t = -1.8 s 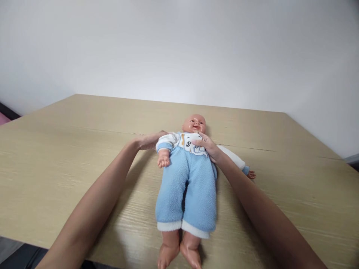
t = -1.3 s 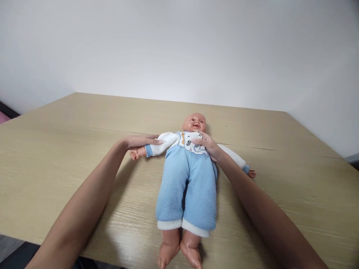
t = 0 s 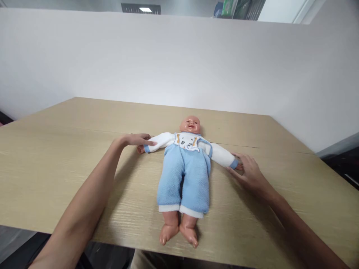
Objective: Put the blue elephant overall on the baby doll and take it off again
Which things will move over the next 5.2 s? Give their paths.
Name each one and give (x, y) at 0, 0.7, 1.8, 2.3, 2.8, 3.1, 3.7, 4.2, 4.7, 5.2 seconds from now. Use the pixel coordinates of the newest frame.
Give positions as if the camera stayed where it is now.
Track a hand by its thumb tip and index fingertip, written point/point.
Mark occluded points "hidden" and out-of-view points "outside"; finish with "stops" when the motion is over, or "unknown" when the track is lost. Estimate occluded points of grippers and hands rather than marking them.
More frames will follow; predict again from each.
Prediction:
left hand: (155, 147)/(151, 145) (207, 144)/(203, 141) (204, 141)/(198, 145) (199, 134)/(197, 134) (196, 135)/(196, 134) (199, 138)/(197, 137) (190, 136)/(189, 133) (163, 150)/(162, 154) (163, 149)/(163, 150) (167, 147)/(165, 151)
right hand: (229, 168)/(230, 154) (227, 147)/(229, 142) (213, 145)/(211, 147) unknown

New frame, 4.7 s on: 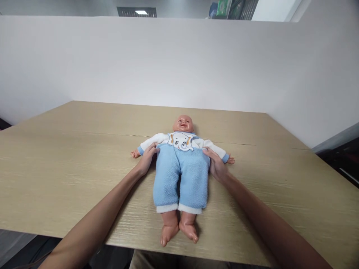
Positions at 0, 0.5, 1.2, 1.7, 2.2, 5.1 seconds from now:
blue elephant overall: (181, 169) (181, 168) (181, 168) (180, 171) (177, 171) (145, 155)
left hand: (160, 149)/(160, 150) (163, 147)/(162, 151) (174, 141)/(172, 140) (206, 151)/(206, 142) (194, 132)/(194, 125) unknown
right hand: (203, 150)/(202, 151) (205, 150)/(207, 145) (218, 158)/(221, 147) (219, 156)/(225, 140) (198, 154)/(195, 152) (176, 150)/(176, 149)

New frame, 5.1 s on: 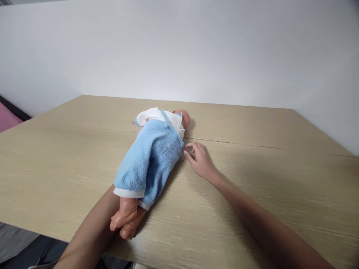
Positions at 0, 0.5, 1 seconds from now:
blue elephant overall: (153, 155) (164, 159) (178, 163)
right hand: (187, 151)/(186, 150) (223, 167)/(224, 165) (222, 165)/(221, 162)

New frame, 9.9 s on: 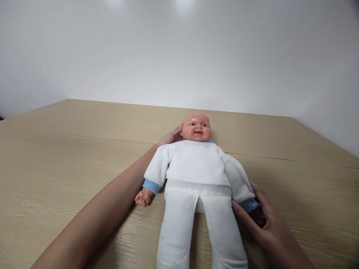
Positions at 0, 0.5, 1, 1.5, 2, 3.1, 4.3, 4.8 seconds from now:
baby doll in white clothes: (198, 182) (198, 183) (197, 183) (197, 183) (196, 180) (203, 212) stops
left hand: (183, 124)/(196, 129) (186, 127)/(196, 130) (187, 127)/(197, 131) (187, 127)/(195, 132) (184, 128)/(190, 131) outside unknown
right hand: (232, 202)/(239, 180) (230, 204)/(239, 181) (227, 211)/(238, 181) (225, 210)/(239, 180) (226, 209)/(240, 178) outside unknown

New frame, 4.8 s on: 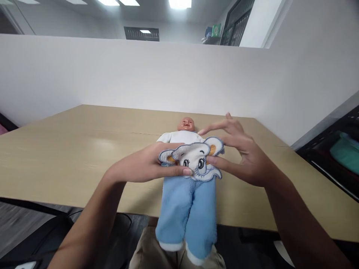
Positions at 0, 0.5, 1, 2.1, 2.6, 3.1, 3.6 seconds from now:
blue elephant overall: (190, 196) (196, 154) (193, 148) (192, 151) (196, 153) (192, 176) (186, 189)
left hand: (192, 172)/(195, 165) (185, 142)/(184, 136) (191, 136)/(189, 135) (177, 149)/(187, 146) (185, 142)/(181, 148) (178, 175)/(186, 171) unknown
right hand: (206, 159)/(207, 155) (207, 144)/(199, 135) (201, 150)/(190, 144) (205, 158)/(187, 145) (209, 163)/(193, 159) (200, 187)/(184, 173) (191, 183)/(188, 183)

